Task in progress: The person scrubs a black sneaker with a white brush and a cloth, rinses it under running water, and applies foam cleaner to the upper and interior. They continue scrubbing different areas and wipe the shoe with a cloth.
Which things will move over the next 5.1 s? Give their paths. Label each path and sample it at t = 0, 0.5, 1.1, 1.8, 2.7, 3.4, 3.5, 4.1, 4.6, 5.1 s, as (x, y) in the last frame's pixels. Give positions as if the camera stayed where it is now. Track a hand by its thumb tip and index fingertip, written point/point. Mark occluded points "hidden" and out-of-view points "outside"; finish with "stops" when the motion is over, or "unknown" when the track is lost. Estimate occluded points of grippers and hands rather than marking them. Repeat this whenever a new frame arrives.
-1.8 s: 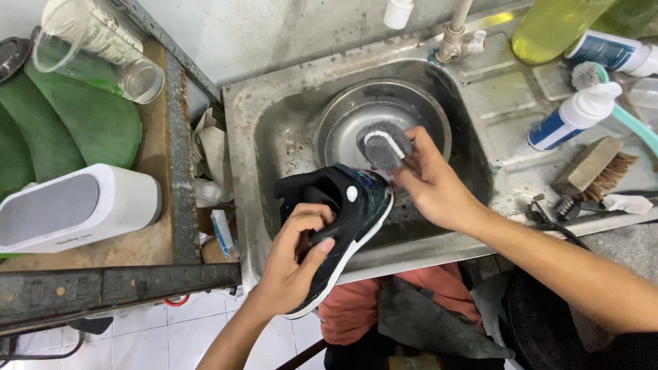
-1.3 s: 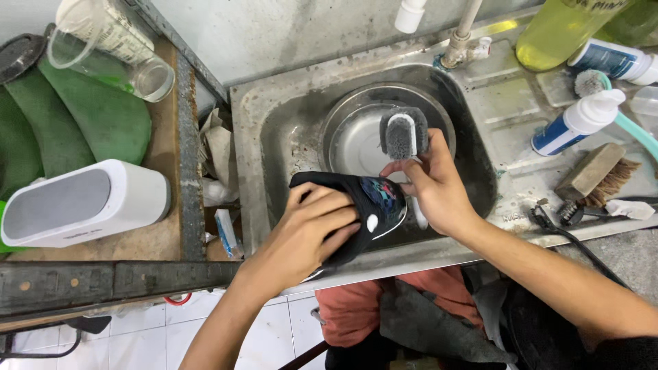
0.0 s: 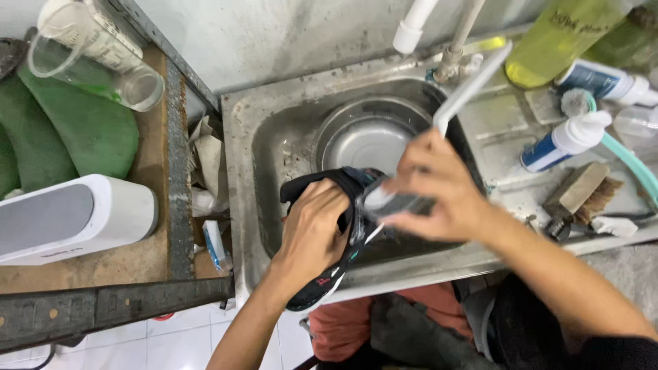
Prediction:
black sneaker with teal pattern: (342, 228) (348, 229) (341, 223) (354, 232) (349, 230) (316, 239) (310, 239) (302, 241) (304, 292) (306, 296)
white-handled brush with gray bristles: (436, 132) (458, 122) (432, 150) (470, 118) (437, 150) (427, 175) (429, 180) (386, 218) stops
gray cloth: (419, 334) (419, 334) (419, 334) (419, 334) (419, 334) (419, 334) (419, 334) (409, 336) (329, 253) (327, 247)
left hand: (343, 227)/(350, 221) (351, 223)/(356, 222) (346, 208)/(352, 204) (360, 218)/(363, 219) (356, 213)/(367, 209) (297, 224)/(300, 205) (285, 228)/(289, 205) (272, 215)/(276, 218) (312, 242)/(324, 249) (321, 233)/(312, 247)
right hand: (382, 227)/(385, 198) (392, 218)/(393, 189) (378, 246)/(378, 220) (394, 220)/(392, 191) (378, 258)/(376, 230) (377, 217)/(387, 196) (383, 211)/(390, 184) (424, 347)/(433, 348) (259, 270)/(277, 190) (285, 212)/(298, 193)

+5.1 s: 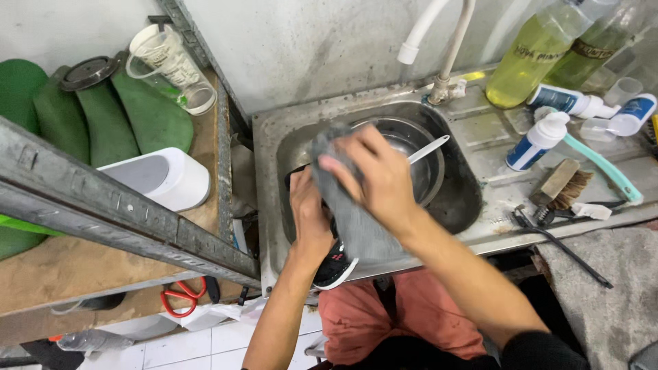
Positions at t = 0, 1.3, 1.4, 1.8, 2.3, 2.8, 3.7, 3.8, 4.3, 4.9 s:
black sneaker with teal pattern: (333, 247) (324, 195) (306, 179) (306, 178) (322, 195) (324, 203) (341, 177) (351, 172) (369, 173) (383, 185)
gray cloth: (352, 200) (361, 251) (343, 232) (315, 217) (363, 266) (395, 328) (421, 320) stops
left hand: (346, 191)/(337, 207) (311, 192)/(310, 183) (313, 197)/(314, 196) (311, 204)/(317, 198) (306, 191)/(305, 187) (293, 192)/(298, 182) (300, 164)/(299, 150) (325, 168)/(307, 152) (332, 206)/(344, 194) (320, 179)/(359, 180)
right hand: (321, 167)/(331, 154) (382, 253)/(375, 242) (337, 215)/(335, 189) (304, 228)/(312, 200) (384, 263)/(385, 253) (396, 347)/(374, 326) (379, 263)/(386, 193) (398, 251)/(398, 191) (471, 183)/(421, 174) (454, 152)/(443, 179)

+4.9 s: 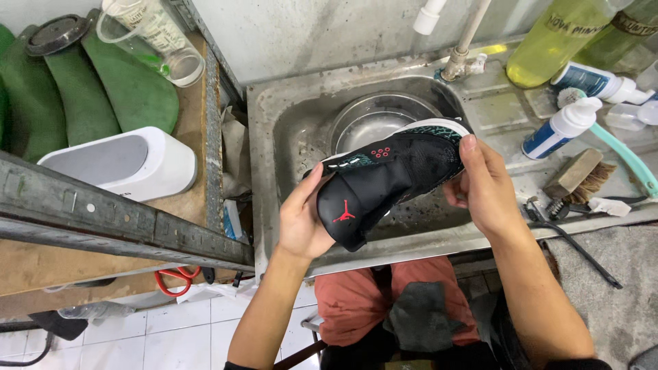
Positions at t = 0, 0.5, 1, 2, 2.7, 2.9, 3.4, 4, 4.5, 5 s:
black sneaker with teal pattern: (389, 177) (404, 151) (391, 168) (398, 145) (351, 130) (336, 122) (334, 119) (332, 137) (357, 149) (356, 148)
blue and white foam pump bottle: (559, 128) (559, 128) (559, 128) (559, 128) (559, 128) (559, 128) (559, 128) (590, 101) (507, 106) (416, 224)
left hand: (319, 170)/(363, 172) (305, 194)/(339, 159) (327, 161)/(383, 177) (358, 184)/(343, 139) (339, 175)/(306, 134) (332, 171)/(293, 131) (339, 178)/(292, 133) (280, 167)/(334, 152) (309, 171)/(357, 167) (314, 168)/(352, 173)
right hand: (471, 141)/(456, 171) (460, 136)/(438, 148) (451, 126)/(414, 126) (460, 100)/(463, 93) (384, 196)/(393, 171) (388, 229)/(386, 211) (576, 120)/(657, 88) (585, 101)/(604, 76) (431, 144)/(497, 92) (384, 247)/(395, 208)

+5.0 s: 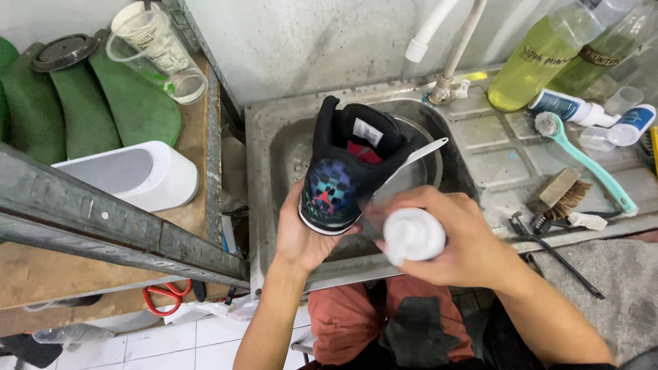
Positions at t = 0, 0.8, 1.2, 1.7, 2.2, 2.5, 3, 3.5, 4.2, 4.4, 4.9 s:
black sneaker with teal pattern: (352, 164) (350, 157) (340, 141) (341, 141) (346, 144) (347, 142) (376, 170) (309, 183) (313, 184) (315, 183) (296, 188)
blue and white foam pump bottle: (411, 234) (424, 264) (409, 304) (412, 299) (437, 272) (487, 220) (492, 159) (426, 197) (413, 194) (413, 205) (436, 179)
left hand: (312, 183)/(348, 188) (305, 182)/(313, 150) (289, 187)/(290, 151) (289, 186)/(291, 149) (295, 186)/(298, 146) (295, 185)/(299, 145) (339, 262)/(305, 153) (246, 186)/(254, 130) (262, 176)/(275, 124) (273, 182)/(275, 123) (237, 194)/(249, 134)
right hand: (382, 256)/(391, 219) (384, 267)/(403, 245) (374, 290)/(393, 280) (375, 287)/(393, 274) (394, 286)/(413, 255) (446, 232)/(474, 198) (454, 167)/(475, 142) (395, 206)/(406, 171) (410, 212)/(391, 180) (407, 222)/(391, 198) (426, 202)/(429, 153)

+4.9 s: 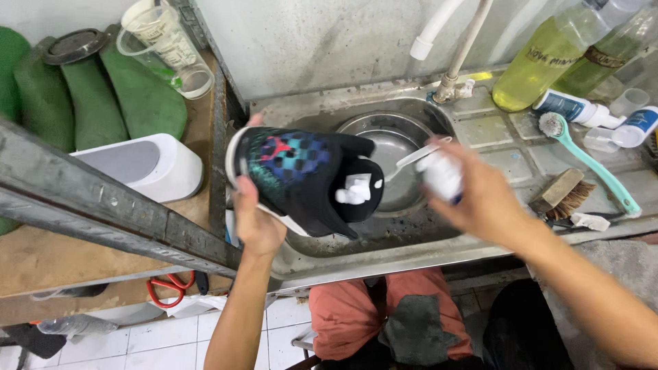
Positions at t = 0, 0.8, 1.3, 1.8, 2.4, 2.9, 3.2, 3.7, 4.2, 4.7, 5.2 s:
black sneaker with teal pattern: (303, 179) (318, 234) (335, 253) (356, 250) (359, 238) (362, 237) (370, 237) (398, 230) (399, 232) (397, 223) (396, 220)
white-handled brush with gray bristles: (403, 162) (403, 162) (417, 149) (420, 117) (429, 116) (415, 69) (399, 86) (390, 102) (384, 91) (402, 96) (438, 88)
blue and white foam pump bottle: (442, 175) (551, 144) stops
left hand: (245, 183)/(257, 124) (332, 288)/(271, 255) (359, 311)/(297, 274) (369, 333)/(332, 274) (348, 209)/(358, 210) (355, 181)/(342, 198) (357, 175)/(362, 190) (366, 174)/(371, 185) (364, 176)/(367, 186) (364, 176)/(368, 188) (370, 180)/(378, 196)
right hand: (431, 197)/(436, 147) (397, 184)/(386, 168) (381, 168)/(362, 151) (400, 124)/(395, 109) (414, 132)/(410, 117) (405, 171)/(400, 142) (393, 197)/(394, 177) (387, 207)/(381, 195) (378, 188)/(376, 180) (396, 194)/(389, 182) (417, 191)/(414, 175)

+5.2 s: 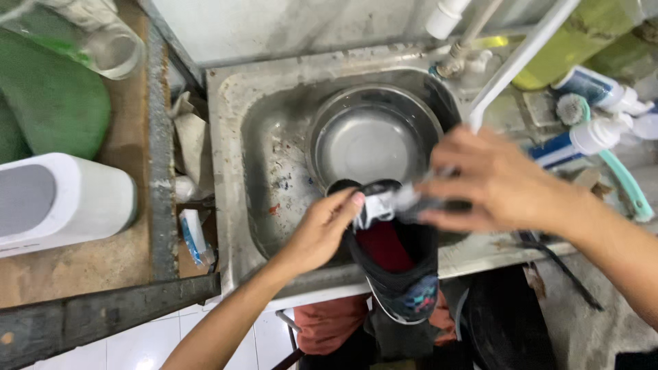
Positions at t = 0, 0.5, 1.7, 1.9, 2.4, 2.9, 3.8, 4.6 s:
black sneaker with teal pattern: (393, 252) (398, 249) (408, 244) (409, 238) (406, 236) (404, 220) (411, 224) (409, 212)
white-handled brush with gray bristles: (476, 115) (470, 121) (492, 128) (481, 137) (440, 102) (461, 113) (429, 126) (435, 121)
left hand: (361, 202)/(371, 218) (358, 194)/(354, 220) (376, 203)/(389, 192) (375, 186)/(377, 202) (363, 179)/(381, 179) (351, 177)/(361, 167) (354, 170)/(374, 171) (355, 164)/(368, 159)
right hand: (421, 224)/(418, 201) (397, 216)/(396, 195) (402, 211)/(410, 182) (395, 220)/(403, 196) (381, 206)/(381, 183) (411, 210)/(402, 187) (375, 230)/(370, 202) (375, 208)/(379, 190)

